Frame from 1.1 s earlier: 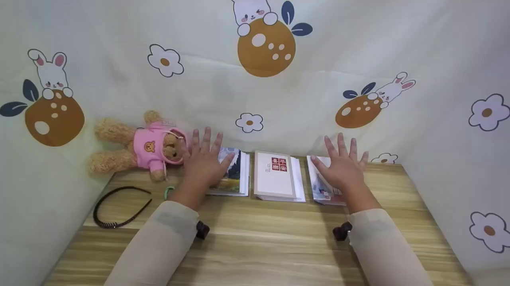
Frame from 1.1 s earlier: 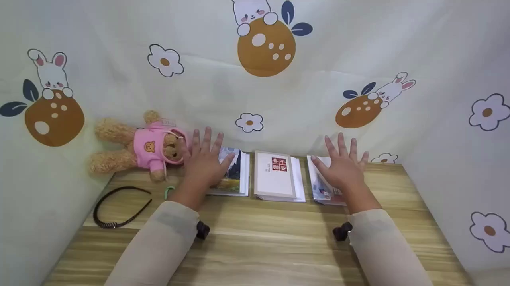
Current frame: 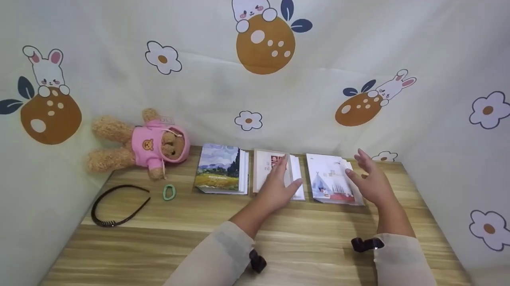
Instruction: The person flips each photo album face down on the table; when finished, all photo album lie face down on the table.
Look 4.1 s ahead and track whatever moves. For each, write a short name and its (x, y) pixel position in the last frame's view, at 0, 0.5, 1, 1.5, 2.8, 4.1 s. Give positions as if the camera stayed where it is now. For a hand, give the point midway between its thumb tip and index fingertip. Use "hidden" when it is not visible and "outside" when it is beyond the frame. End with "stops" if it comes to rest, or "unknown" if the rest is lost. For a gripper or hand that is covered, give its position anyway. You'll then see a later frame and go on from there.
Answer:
white and blue photo album with tent illustration: (332, 179) (332, 178) (333, 176) (327, 165) (337, 171) (332, 178)
left hand: (291, 168) (312, 186) (318, 186) (324, 167) (321, 183) (258, 160)
right hand: (348, 161) (349, 179) (343, 181) (333, 164) (352, 171) (300, 162)

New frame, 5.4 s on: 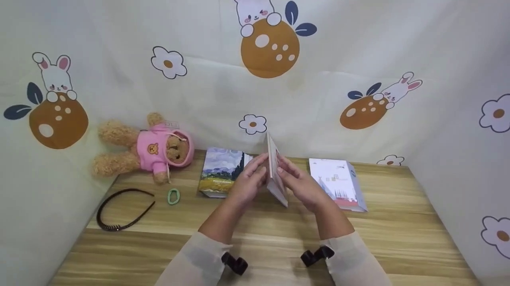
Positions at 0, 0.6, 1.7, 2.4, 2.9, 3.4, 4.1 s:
photo album with landscape painting cover: (223, 172) (223, 172) (223, 172) (226, 172) (223, 172) (225, 162) (232, 164)
left hand: (265, 164) (268, 169) (255, 174) (203, 163) (204, 176) (214, 157) (219, 162)
right hand: (274, 165) (279, 166) (291, 175) (241, 175) (232, 183) (229, 163) (235, 163)

